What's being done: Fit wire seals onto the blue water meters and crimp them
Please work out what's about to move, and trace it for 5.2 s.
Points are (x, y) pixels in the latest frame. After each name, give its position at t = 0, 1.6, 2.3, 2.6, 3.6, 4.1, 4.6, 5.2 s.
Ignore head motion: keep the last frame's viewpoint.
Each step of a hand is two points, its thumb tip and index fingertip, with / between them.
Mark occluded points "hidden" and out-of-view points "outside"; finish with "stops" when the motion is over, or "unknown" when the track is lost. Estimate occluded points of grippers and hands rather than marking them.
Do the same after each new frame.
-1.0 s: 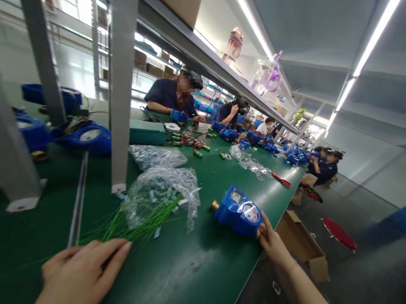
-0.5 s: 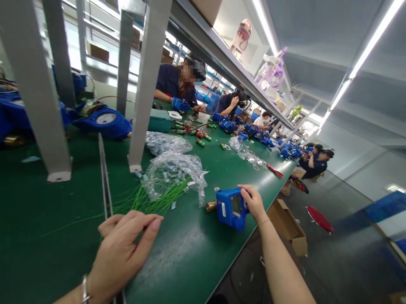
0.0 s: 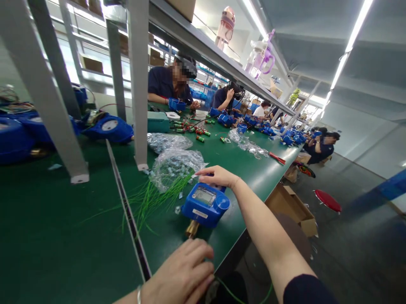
small light-blue seal: hidden hidden (251, 250) (249, 247) hidden hidden hidden (236, 252)
single green seal wire: (227, 289) (233, 272) hidden hidden hidden hidden hidden (226, 263)
right hand: (216, 167)/(216, 164) (254, 248)/(244, 247) (241, 240)/(240, 240) (239, 237)/(238, 238) (225, 229)/(221, 230) (230, 229)/(225, 226) (234, 248)/(228, 240) (239, 259)/(240, 248)

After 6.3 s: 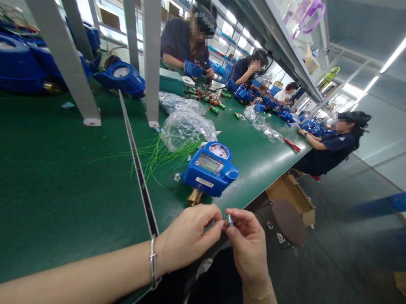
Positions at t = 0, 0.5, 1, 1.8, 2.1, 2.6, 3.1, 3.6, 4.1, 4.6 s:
small light-blue seal: (230, 220) (226, 221) (224, 221) (222, 217) (222, 219) (222, 220) (222, 221) (219, 220) (223, 218) hidden
left hand: (221, 223)/(220, 230) (220, 220)/(220, 227) (221, 216)/(222, 218) (221, 213)/(225, 218) (221, 214)/(223, 228) (220, 214)/(221, 229) (220, 215)/(220, 231) (220, 211)/(219, 229) (219, 217)/(213, 224) (220, 212)/(211, 230)
right hand: (227, 230)/(234, 216) (224, 230)/(231, 215) (222, 230)/(233, 210) (222, 226)/(216, 220) (223, 223)/(214, 224) (219, 228)/(214, 225) (222, 225)/(213, 230) (218, 228)/(214, 222) (225, 222)/(222, 234) (221, 221)/(215, 231)

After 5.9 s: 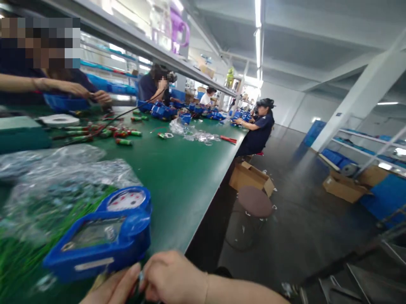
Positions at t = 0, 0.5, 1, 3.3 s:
blue water meter: (105, 236) (105, 236) (105, 236) outside

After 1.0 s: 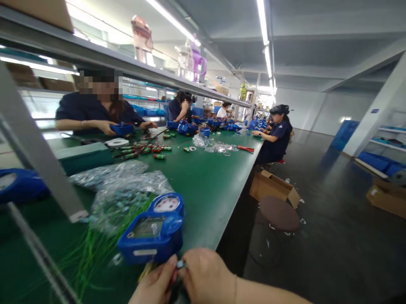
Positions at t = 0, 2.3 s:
blue water meter: (154, 230) outside

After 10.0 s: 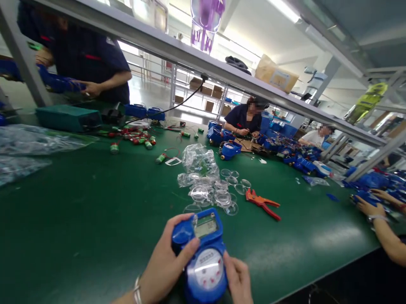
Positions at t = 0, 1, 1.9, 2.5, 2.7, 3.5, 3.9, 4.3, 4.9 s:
blue water meter: (202, 253) (205, 249) (205, 264) (201, 259) (199, 263) (203, 257) (206, 255) (206, 257) (208, 254)
red and orange pliers: (261, 203) (261, 203) (261, 203) (261, 203) (262, 198) (282, 267) (251, 292) (250, 290) (288, 255)
left hand: (199, 239)/(190, 218) (184, 265)/(180, 240) unknown

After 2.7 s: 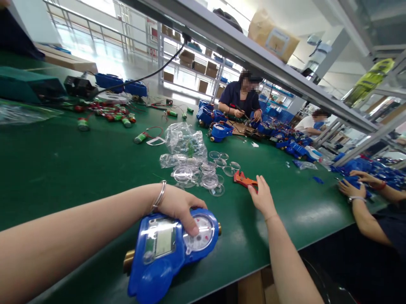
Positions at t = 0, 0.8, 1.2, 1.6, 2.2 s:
blue water meter: (173, 247) (179, 240) (182, 239) (182, 240) (184, 237)
red and orange pliers: (247, 182) (259, 248) (225, 273) (223, 271) (267, 237)
right hand: (249, 187)/(253, 177) (265, 279)/(260, 254) outside/(232, 269) outside/(235, 274) (271, 270)/(264, 248)

